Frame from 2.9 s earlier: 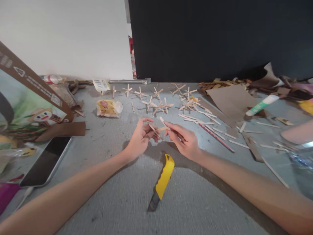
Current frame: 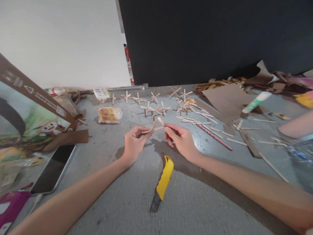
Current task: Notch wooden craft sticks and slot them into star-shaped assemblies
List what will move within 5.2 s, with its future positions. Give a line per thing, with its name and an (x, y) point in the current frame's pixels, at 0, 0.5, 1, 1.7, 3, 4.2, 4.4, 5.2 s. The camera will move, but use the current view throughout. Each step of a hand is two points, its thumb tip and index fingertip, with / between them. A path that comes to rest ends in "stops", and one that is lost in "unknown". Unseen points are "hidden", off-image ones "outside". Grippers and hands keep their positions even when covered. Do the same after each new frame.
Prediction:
two-stick wooden cross: (152, 130) (152, 131) (152, 130) (153, 130) (159, 139) (160, 139) (160, 140) (159, 137)
left hand: (154, 132)/(149, 131) (153, 132)/(149, 132) (154, 133)/(149, 133) (155, 134)/(150, 135) (163, 142)/(156, 140) (161, 143)/(157, 141) (162, 143)/(157, 140) (158, 139)/(154, 136)
right hand: (165, 128)/(160, 126) (165, 129)/(161, 127) (165, 132)/(158, 125) (169, 130)/(162, 119) (170, 132)/(161, 126) (169, 132)/(161, 129) stops

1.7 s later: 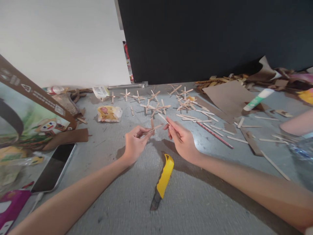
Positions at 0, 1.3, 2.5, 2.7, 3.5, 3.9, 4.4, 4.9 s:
two-stick wooden cross: (153, 129) (159, 137) (160, 138) (160, 138) (159, 135) (158, 134) (157, 133) (155, 131)
notched wooden craft stick: (167, 122) (163, 126) (163, 127) (163, 128) (165, 127) (165, 126) stops
left hand: (155, 132)/(150, 134) (163, 141)/(156, 139) (161, 141)/(157, 139) (162, 141)/(157, 139) (158, 138)/(154, 135) (158, 137)/(153, 133) (157, 135)/(151, 129) (156, 131)/(154, 132)
right hand: (170, 128)/(162, 117) (170, 130)/(160, 124) (169, 131)/(161, 128) (168, 132)/(161, 128) (169, 130)/(163, 128) (169, 130)/(164, 126) stops

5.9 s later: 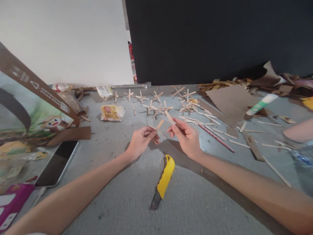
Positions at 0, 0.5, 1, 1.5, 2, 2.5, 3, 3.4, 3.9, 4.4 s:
two-stick wooden cross: (156, 130) (150, 125) (152, 127) (155, 130) stops
notched wooden craft stick: (172, 121) (170, 123) (165, 130) (168, 129) (168, 128) (167, 129) (167, 130) (166, 129) stops
left hand: (159, 131)/(156, 134) (153, 126)/(151, 129) (154, 129)/(152, 131) (157, 133)/(154, 133) (161, 135)/(156, 136) (159, 132)/(158, 135) stops
right hand: (172, 126)/(169, 123) (169, 128)/(168, 134) (164, 131)/(166, 140) (165, 131)/(169, 139) (167, 129)/(172, 140) (167, 129)/(172, 141) (167, 131)/(169, 143) (166, 130)/(169, 144) (166, 131)/(169, 144) (166, 129)/(168, 140)

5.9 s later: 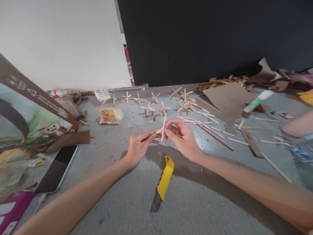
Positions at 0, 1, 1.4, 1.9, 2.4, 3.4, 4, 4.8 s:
two-stick wooden cross: (153, 134) (153, 134) (153, 135) (155, 136) (155, 136) (155, 132) (157, 133) (159, 136)
left hand: (158, 135)/(161, 137) (157, 135)/(160, 137) (159, 135)/(161, 139) (160, 138)/(160, 139) (161, 139)/(157, 137) (157, 137)/(154, 124) (161, 139)/(157, 124) (162, 142)/(161, 126)
right hand: (165, 131)/(166, 128) (163, 132)/(162, 130) (162, 132)/(160, 130) (164, 132)/(162, 131) (163, 132)/(163, 132) (163, 133)/(162, 132) (166, 134)/(163, 136) (165, 137)/(163, 136)

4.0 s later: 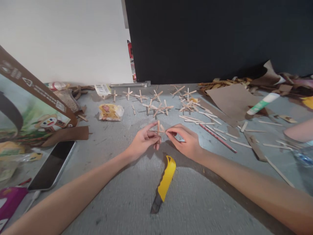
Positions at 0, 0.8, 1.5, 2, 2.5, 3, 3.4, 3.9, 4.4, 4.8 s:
left hand: (163, 138)/(159, 123) (164, 141)/(163, 125) (163, 140)/(157, 122) (163, 141)/(163, 125) (160, 133)/(162, 130) (160, 131)/(158, 131) (157, 130)/(153, 134) (160, 131)/(154, 136) (161, 131)/(156, 137) (161, 132)/(157, 138)
right hand: (169, 133)/(166, 135) (167, 136)/(165, 135) (167, 133)/(168, 132) (166, 133)/(167, 134) (165, 136)/(165, 135) (166, 135)/(166, 134) (165, 137)/(164, 136) (161, 138)/(161, 132) (163, 140)/(161, 134) (163, 141)/(160, 131)

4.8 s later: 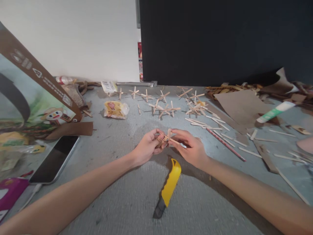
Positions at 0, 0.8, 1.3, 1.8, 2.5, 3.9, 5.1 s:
left hand: (169, 132)/(163, 139) (167, 137)/(167, 129) (168, 136)/(165, 129) (168, 136)/(165, 131) (170, 138)/(169, 136) (170, 134)/(167, 137) (174, 139)/(168, 133)
right hand: (169, 142)/(166, 132) (172, 137)/(168, 127) (171, 139)/(164, 132) (171, 139)/(162, 135) (171, 139)/(169, 130) (171, 137)/(169, 132) (170, 135)/(169, 136)

